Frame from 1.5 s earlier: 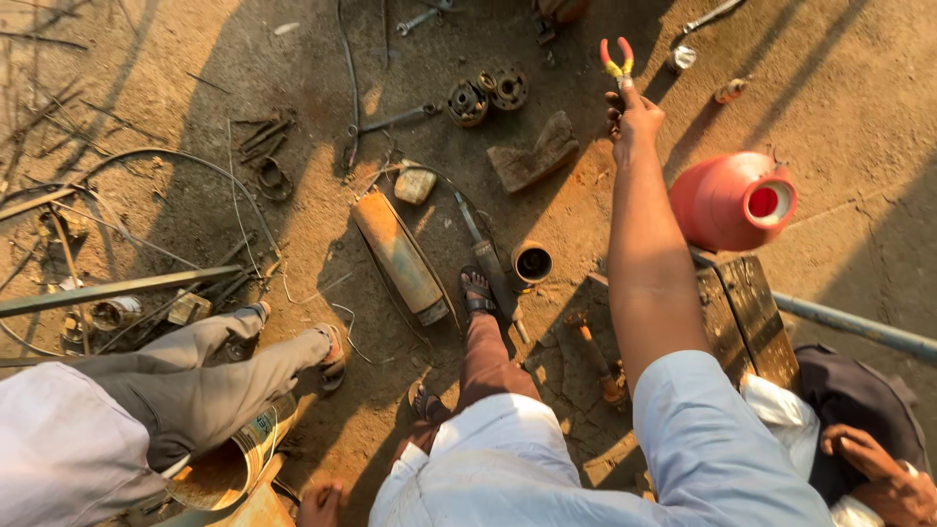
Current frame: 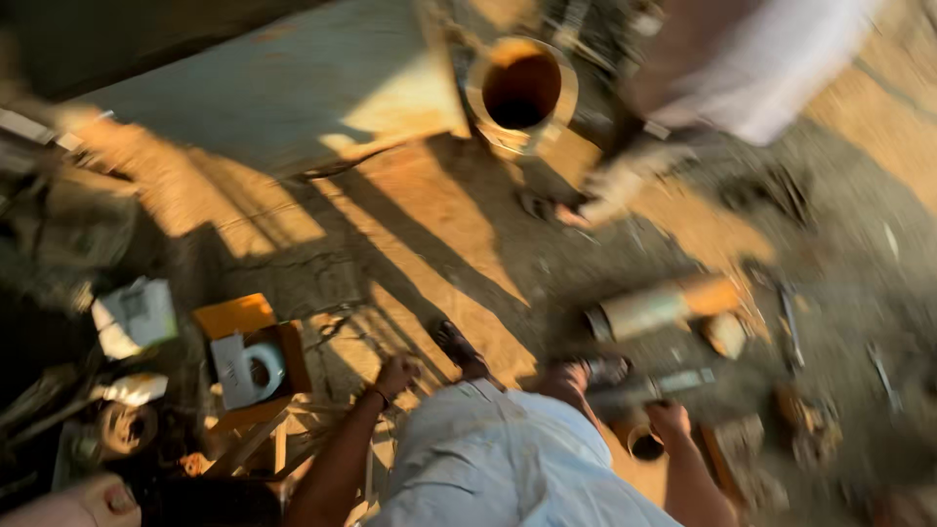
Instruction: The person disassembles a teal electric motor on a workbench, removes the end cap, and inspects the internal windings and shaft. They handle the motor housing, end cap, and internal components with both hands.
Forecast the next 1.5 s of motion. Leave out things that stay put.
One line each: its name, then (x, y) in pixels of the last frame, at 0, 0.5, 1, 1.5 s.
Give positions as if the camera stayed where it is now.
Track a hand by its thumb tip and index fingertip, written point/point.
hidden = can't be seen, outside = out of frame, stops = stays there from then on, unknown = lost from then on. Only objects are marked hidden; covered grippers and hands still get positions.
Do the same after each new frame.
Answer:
left hand: (432, 356)/(429, 341) (308, 394)/(315, 393) (278, 338)/(276, 338) (144, 264)/(143, 266)
right hand: (632, 390)/(636, 401) (432, 245)/(435, 246) (305, 199)/(311, 198) (101, 169)/(97, 173)

